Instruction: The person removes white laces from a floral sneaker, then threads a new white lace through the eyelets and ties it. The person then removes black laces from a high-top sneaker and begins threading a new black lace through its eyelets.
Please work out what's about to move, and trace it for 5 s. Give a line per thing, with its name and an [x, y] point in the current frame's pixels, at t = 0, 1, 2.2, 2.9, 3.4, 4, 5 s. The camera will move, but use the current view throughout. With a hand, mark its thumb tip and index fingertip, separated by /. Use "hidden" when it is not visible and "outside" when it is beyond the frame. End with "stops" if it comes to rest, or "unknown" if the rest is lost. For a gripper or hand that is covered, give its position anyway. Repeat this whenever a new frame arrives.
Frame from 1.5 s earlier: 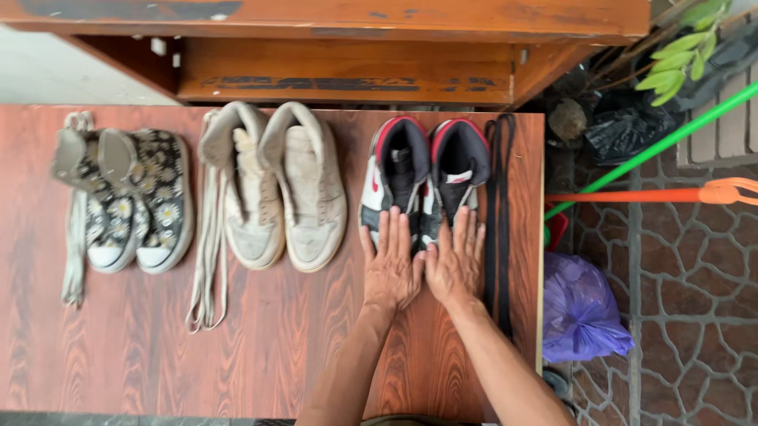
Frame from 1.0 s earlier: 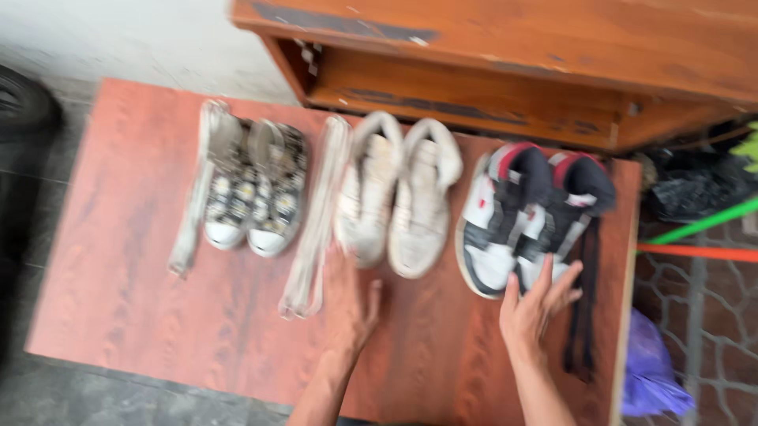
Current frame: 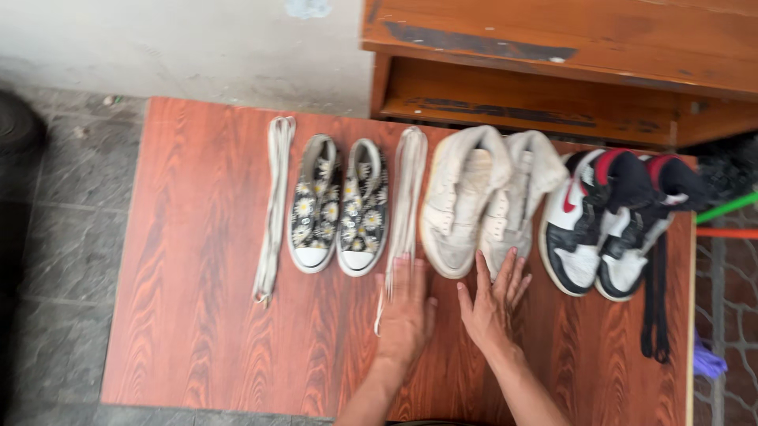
black, white and red high-top sneaker: [584, 221] [570, 257] [551, 404] [551, 382] [587, 407] [568, 396] [568, 396]
black shoelace: [662, 290] [662, 290] [662, 290] [652, 281] outside outside [578, 411]
left hand: [432, 300]/[415, 261] [567, 393]/[559, 365] outside outside/[512, 397] outside/[545, 413] outside outside
right hand: [459, 286]/[480, 252] [583, 323]/[565, 313] [641, 358]/[637, 345] [659, 344]/[665, 343] outside outside [648, 393]/[629, 379]

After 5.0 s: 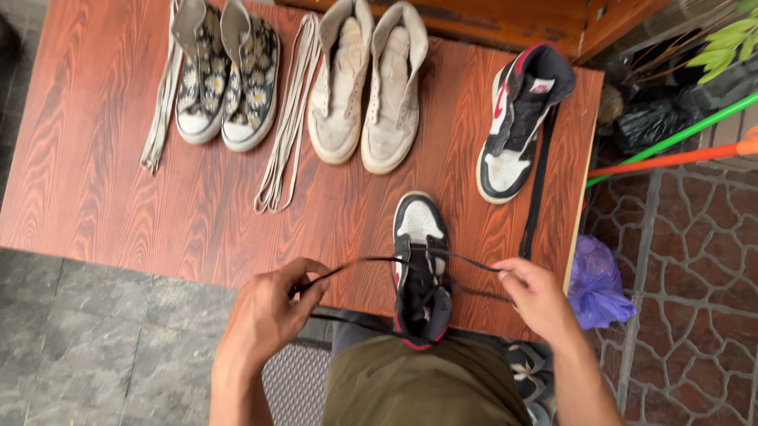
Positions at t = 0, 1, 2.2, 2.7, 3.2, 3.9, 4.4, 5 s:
black shoelace: [397, 259] [477, 266] [467, 264] [477, 258] [487, 260] [483, 257] [475, 257] [473, 256]
left hand: [328, 288]/[327, 268] [424, 303]/[436, 299] [394, 294]/[404, 283] [343, 268]/[349, 259] [395, 267]/[397, 260] [362, 252]/[362, 250] [391, 237]/[389, 233] [394, 243]/[391, 238]
right hand: [498, 273]/[489, 265] [435, 307]/[428, 303] [468, 290]/[466, 249] [486, 276]/[484, 276] [524, 259]/[513, 275] [539, 239]/[528, 256] [512, 239]/[500, 252] [499, 238]/[489, 253]

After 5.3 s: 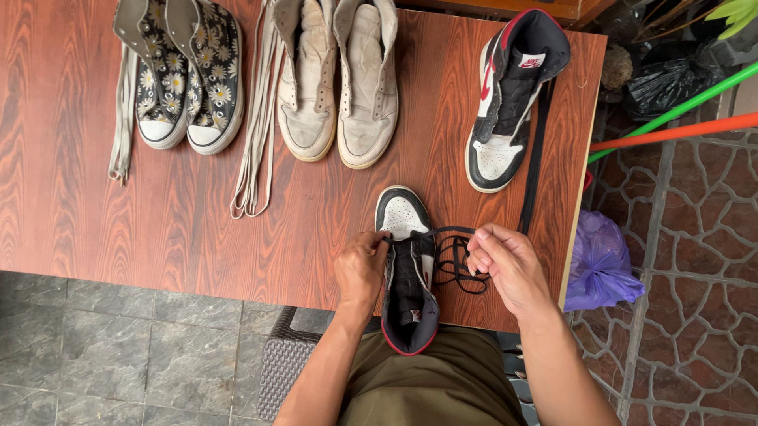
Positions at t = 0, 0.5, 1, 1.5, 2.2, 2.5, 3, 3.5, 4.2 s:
black shoelace: [456, 257] [443, 244] [470, 248] [472, 249] [463, 254] [455, 257] [470, 248] [452, 252] [465, 268]
right hand: [482, 233]/[473, 248] [440, 244]/[454, 217] [402, 248]/[396, 231] [391, 245]/[392, 238] [483, 289]/[490, 289] [474, 273]/[477, 263] [429, 261]/[439, 264] [450, 267]/[451, 254] [508, 292]/[514, 299]

